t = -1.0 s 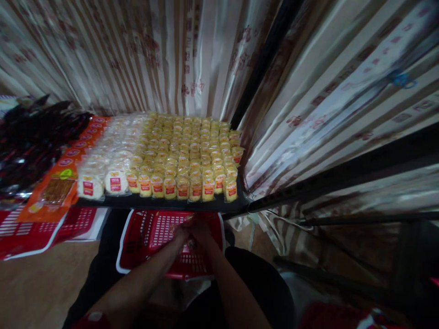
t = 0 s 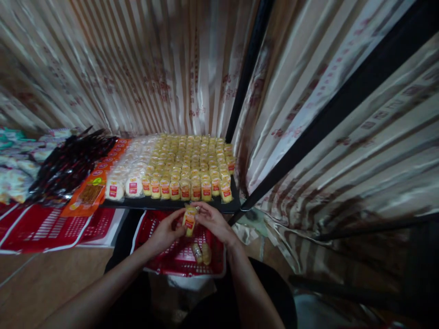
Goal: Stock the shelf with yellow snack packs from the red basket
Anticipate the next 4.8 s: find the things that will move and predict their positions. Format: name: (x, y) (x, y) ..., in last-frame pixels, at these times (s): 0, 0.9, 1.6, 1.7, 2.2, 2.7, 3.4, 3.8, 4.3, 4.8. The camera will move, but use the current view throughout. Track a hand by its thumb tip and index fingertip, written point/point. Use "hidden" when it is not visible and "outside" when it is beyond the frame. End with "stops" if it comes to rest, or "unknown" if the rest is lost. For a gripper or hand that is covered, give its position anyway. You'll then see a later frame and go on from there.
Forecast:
yellow snack pack with red label: (190, 221) (227, 161) (234, 162) (234, 163) (233, 168) stops
left hand: (187, 227)/(188, 211) (229, 165)/(224, 162) (233, 167)/(238, 158) (234, 167)/(237, 158) (233, 168)/(235, 162) (234, 165)/(235, 159) (186, 235)/(191, 236) unknown
right hand: (195, 216)/(191, 207) (224, 196)/(232, 181) (225, 196)/(229, 182) (225, 196)/(229, 182) (224, 195)/(230, 182) (229, 197)/(234, 181) (193, 243)/(192, 244) unknown

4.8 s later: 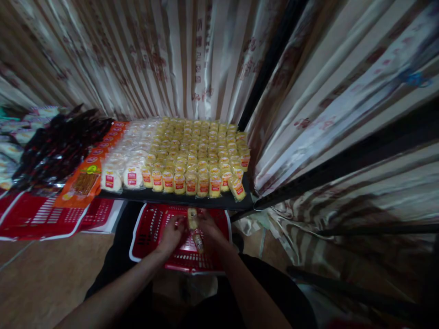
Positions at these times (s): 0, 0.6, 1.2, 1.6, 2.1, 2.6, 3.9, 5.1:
yellow snack pack with red label: hidden (186, 229) (176, 205) (185, 200) (199, 191) (215, 183) (249, 165) (247, 167)
left hand: (185, 225)/(186, 219) (182, 225)/(178, 212) (184, 209)/(177, 197) (184, 206)/(176, 184) (199, 196)/(187, 187) (220, 191)/(216, 175) (250, 168)/(253, 167) unknown

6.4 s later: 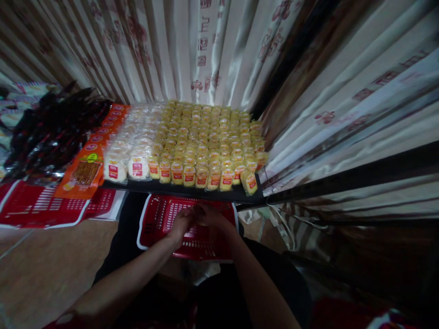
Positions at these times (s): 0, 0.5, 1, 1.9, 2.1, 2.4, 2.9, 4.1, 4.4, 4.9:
yellow snack pack with red label: hidden (199, 218) (199, 206) (202, 204) (205, 187) (249, 160) (272, 160) hidden hidden hidden
left hand: (195, 217)/(194, 214) (190, 217)/(188, 213) (195, 209)/(187, 196) (205, 203)/(201, 190) (206, 186)/(198, 174) (250, 161)/(244, 149) (273, 163)/(276, 151) (267, 165)/(268, 159) (266, 163)/(267, 158) (267, 161)/(267, 157)
right hand: (195, 218)/(192, 215) (203, 218)/(195, 212) (217, 206)/(205, 199) (215, 196)/(211, 196) (245, 193)/(244, 185) (237, 190)/(253, 175) (241, 190)/(251, 178) (252, 184)/(259, 175) (249, 183)/(257, 175) (253, 182)/(262, 170)

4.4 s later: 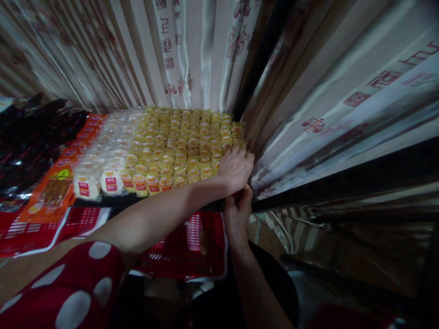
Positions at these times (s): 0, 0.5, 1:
left hand: (246, 167)/(248, 161) (247, 166)/(247, 160) (220, 215)/(228, 207)

